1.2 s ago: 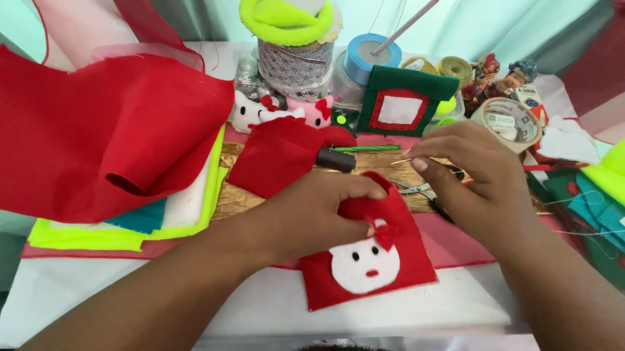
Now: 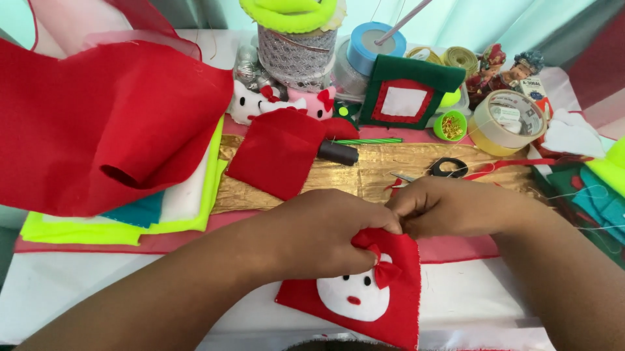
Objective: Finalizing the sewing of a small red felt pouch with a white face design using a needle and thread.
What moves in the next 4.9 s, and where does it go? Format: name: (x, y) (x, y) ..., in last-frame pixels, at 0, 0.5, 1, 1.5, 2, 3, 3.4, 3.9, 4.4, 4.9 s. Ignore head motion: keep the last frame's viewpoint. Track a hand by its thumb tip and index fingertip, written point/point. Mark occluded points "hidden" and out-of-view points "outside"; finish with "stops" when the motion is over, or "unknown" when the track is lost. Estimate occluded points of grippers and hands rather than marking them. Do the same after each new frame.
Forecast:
red felt pouch with white face: (361, 281) (361, 279) (362, 276) (362, 276) (360, 274) (360, 275) (363, 276) (365, 278) (373, 223) (374, 214)
sewing needle with white thread: hidden hidden hidden hidden hidden hidden hidden hidden (403, 181) (386, 192)
left hand: (364, 256)/(398, 237) (365, 252)/(399, 238) (364, 249)/(397, 239) (366, 249)/(400, 235) (372, 250)/(403, 241) (371, 252)/(399, 239) (368, 255)/(404, 245) (369, 255)/(407, 246) (372, 195)/(385, 153) (370, 193)/(388, 143)
right hand: (401, 238)/(391, 255) (409, 242)/(385, 253) (414, 237)/(392, 249) (395, 236)/(377, 249) (403, 248)/(382, 255) (390, 249)/(370, 254) (391, 255)/(369, 260) (393, 263)/(373, 266) (417, 182)/(407, 172) (398, 200)/(392, 183)

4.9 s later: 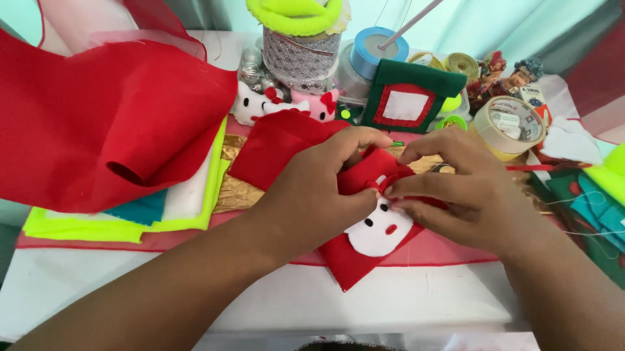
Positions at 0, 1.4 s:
red felt pouch with white face: (374, 216) (362, 198)
sewing needle with white thread: (387, 195) outside
left hand: (371, 195)/(390, 146) (347, 173)/(373, 157)
right hand: (398, 203)/(393, 186) outside

